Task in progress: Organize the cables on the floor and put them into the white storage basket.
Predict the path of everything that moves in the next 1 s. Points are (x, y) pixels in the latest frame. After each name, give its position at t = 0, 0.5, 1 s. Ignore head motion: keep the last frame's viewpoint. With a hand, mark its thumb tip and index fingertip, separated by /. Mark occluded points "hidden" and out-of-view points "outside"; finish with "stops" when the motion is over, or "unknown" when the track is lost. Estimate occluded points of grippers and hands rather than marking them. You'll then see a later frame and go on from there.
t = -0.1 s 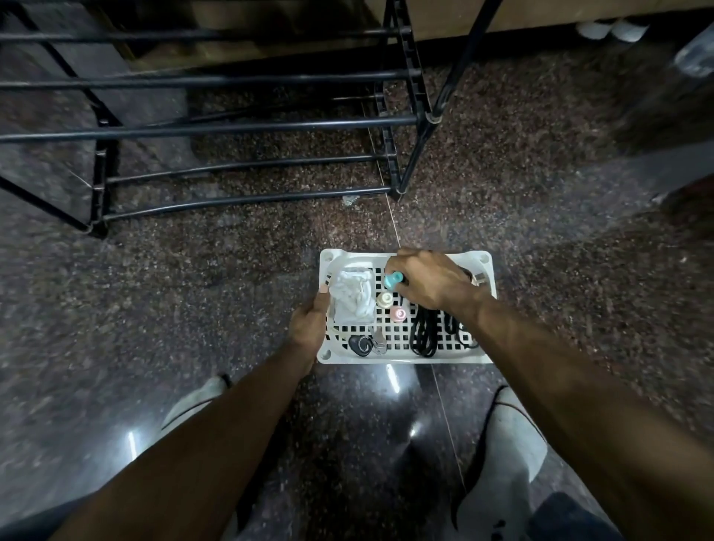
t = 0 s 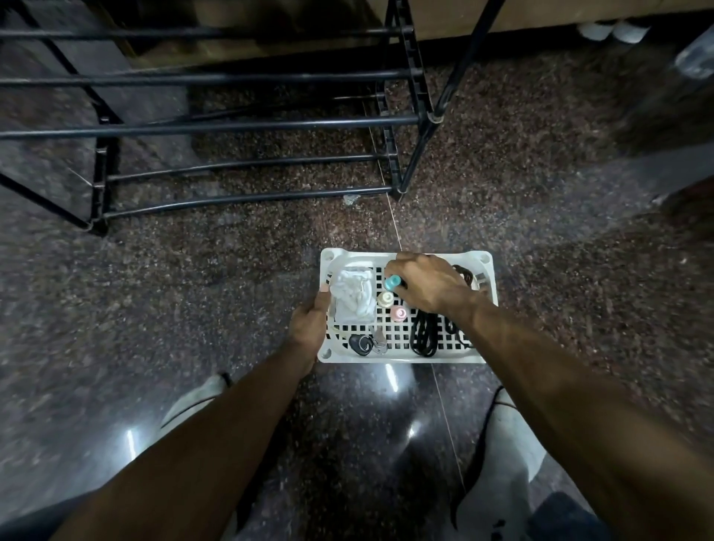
white plastic storage basket: (407, 307) (407, 309) (390, 253)
left hand: (326, 290)/(337, 299) (328, 310)/(336, 310) (313, 267)/(317, 265)
right hand: (396, 282)/(390, 277) (492, 293)/(496, 298) (475, 250)/(464, 239)

